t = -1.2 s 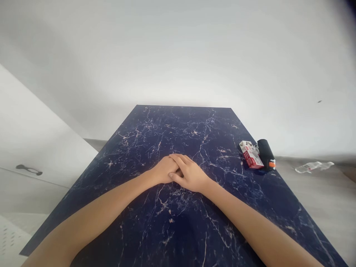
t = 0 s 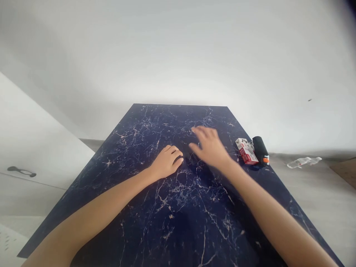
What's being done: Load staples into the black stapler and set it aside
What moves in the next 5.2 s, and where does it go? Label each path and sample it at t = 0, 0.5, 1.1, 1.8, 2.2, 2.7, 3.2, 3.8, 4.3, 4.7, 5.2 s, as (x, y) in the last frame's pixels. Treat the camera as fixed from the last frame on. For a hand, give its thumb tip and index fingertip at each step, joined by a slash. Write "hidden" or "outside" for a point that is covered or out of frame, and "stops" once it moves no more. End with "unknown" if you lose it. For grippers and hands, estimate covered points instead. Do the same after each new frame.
black stapler with orange button: (260, 149) (259, 153) (149, 152) (126, 149) (126, 149) (130, 149) (130, 148) (131, 146) (132, 145) (131, 143) (130, 147)
red and white staple box: (248, 154) (247, 156) (142, 157) (113, 155) (113, 155) hidden hidden hidden hidden hidden (119, 150)
red and white staple box: (250, 163) (249, 164) (143, 164) (111, 165) (112, 166) hidden hidden hidden hidden hidden hidden
small white box with product picture: (242, 143) (241, 145) (140, 145) (118, 144) (119, 144) (122, 142) stops
left hand: (182, 159)/(183, 158) (174, 154)/(177, 153) (128, 146)/(132, 142) (119, 158)/(124, 143) (119, 160)/(124, 145) (129, 161)/(131, 149) (129, 158)/(132, 144) (131, 158)/(132, 146) (134, 155)/(132, 142) (130, 150)/(130, 143) (124, 149)/(125, 144)
right hand: (193, 143)/(194, 127) (249, 144)/(250, 137) (146, 145)/(147, 137) (140, 146)/(130, 139) (140, 141)/(134, 140) (147, 141)/(141, 138) (150, 143)/(141, 142) (152, 130)/(152, 133) (146, 132)/(143, 131) (145, 132)/(140, 134) (143, 133)/(141, 141)

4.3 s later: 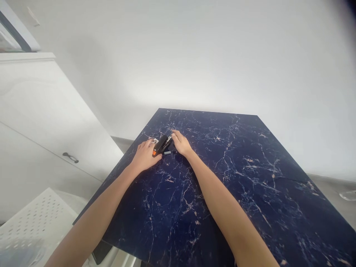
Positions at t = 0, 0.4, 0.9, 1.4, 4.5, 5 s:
red and white staple box: hidden hidden (149, 149) (161, 153) (163, 154) (163, 154)
left hand: (161, 154)/(159, 142) (158, 150)/(158, 143) (153, 148)/(153, 143) (164, 152)/(166, 148) unknown
right hand: (174, 134)/(170, 133) (173, 134)/(167, 136) (171, 135)/(167, 142) (170, 135)/(167, 142) (194, 206)/(193, 208) (194, 205)/(194, 208)

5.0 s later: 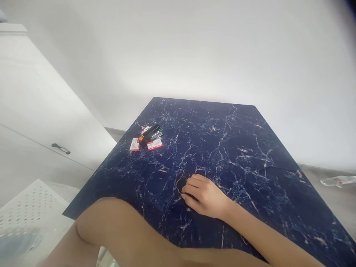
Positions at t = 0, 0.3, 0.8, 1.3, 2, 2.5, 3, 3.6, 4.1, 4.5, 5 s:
black stapler with orange button: (150, 134) (150, 134) (150, 133) (199, 168) (206, 169) (205, 168) (205, 166) stops
red and white staple box: (155, 145) (155, 145) (155, 145) (191, 185) stops
small white box with product picture: (145, 131) (145, 131) (171, 145) (202, 162) (209, 161) stops
silver strip of staples: hidden hidden hidden (212, 189) (212, 189) (214, 188) (243, 171) (241, 170) (256, 165) (251, 167) (243, 169)
right hand: (184, 194)/(185, 197) (184, 194)/(184, 196) (211, 192)/(206, 191) (214, 177)/(211, 165) (236, 175)/(233, 169) (209, 186)/(206, 186) (235, 167)/(233, 167) (234, 166)/(230, 164) (240, 161)/(239, 157) (239, 162)/(239, 159) (233, 166)/(231, 161)

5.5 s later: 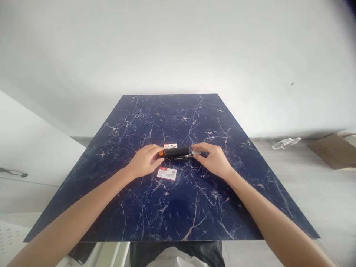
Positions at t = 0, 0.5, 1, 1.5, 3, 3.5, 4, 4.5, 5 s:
red and white staple box: (167, 174) (167, 174) (167, 174) (167, 174) (167, 163) stops
silver strip of staples: (196, 152) (194, 154) (192, 155) (187, 156) hidden hidden hidden hidden hidden
left hand: (162, 158)/(165, 150) (162, 158)/(166, 150) (162, 158)/(166, 150) (160, 157)/(163, 149) (168, 168)/(169, 157) (163, 177)/(169, 169) (167, 177)/(170, 160) stops
right hand: (197, 154)/(191, 147) (196, 157)/(189, 144) (199, 154)/(195, 149) (185, 176)/(187, 174) (184, 168)/(183, 147) (182, 175)/(178, 156) (185, 176)/(186, 167) (184, 178)/(187, 171) (184, 178)/(188, 172)

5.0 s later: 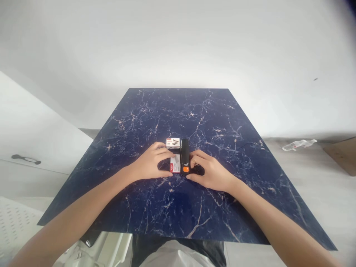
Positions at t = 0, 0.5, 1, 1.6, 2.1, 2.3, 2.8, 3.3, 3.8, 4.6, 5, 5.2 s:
black stapler with orange button: (185, 155) (185, 156) (185, 155) (185, 155) (185, 156) (185, 156) (185, 156) (198, 151) (252, 125) (254, 130) stops
red and white staple box: (175, 163) (244, 144) stops
red and white staple box: hidden (155, 159) (174, 161) (175, 161) (175, 163) (175, 163) (175, 164) (187, 159) (242, 133) (243, 136) stops
small white box with product picture: (173, 144) (173, 144) (173, 144) (173, 144) (174, 145) (176, 147) (176, 148) (190, 144) (243, 126) (237, 125) stops
left hand: (171, 175)/(177, 158) (154, 167)/(164, 152) (173, 175)/(178, 151) (175, 169)/(179, 149) (168, 152)/(175, 145) (169, 155)/(177, 148) (174, 179)/(174, 139) (188, 171)/(189, 136) (244, 146)/(243, 117) unknown
right hand: (190, 176)/(194, 171) (190, 176)/(194, 171) (190, 176)/(193, 171) (190, 176)/(194, 172) (189, 176)/(193, 172) (189, 176)/(193, 172) (190, 176)/(194, 172) (197, 162)/(198, 140) (251, 134)/(256, 120) (187, 133)/(184, 127) (156, 160)/(160, 156) (145, 180)/(151, 172)

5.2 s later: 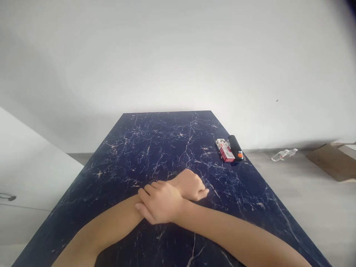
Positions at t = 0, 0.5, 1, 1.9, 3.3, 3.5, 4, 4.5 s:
black stapler with orange button: (235, 147) (235, 147) (235, 147) (235, 147) (180, 160) (169, 162) (145, 164) (117, 166)
red and white staple box: (229, 160) (229, 160) (229, 160) (229, 160) (173, 165) (161, 166) hidden hidden
red and white staple box: (228, 154) (228, 154) (228, 154) (228, 154) (172, 160) (161, 162) (114, 169) (108, 169)
small white box with product picture: (221, 143) (221, 143) (221, 143) (221, 143) (168, 147) (158, 147) (117, 151) (124, 143)
right hand: (135, 208)/(143, 198) (134, 212)/(143, 200) (135, 212)/(143, 199) (157, 179)/(162, 176) (167, 157)/(171, 138) (155, 158)/(160, 139) (118, 154)/(123, 143) (125, 146)/(125, 150)

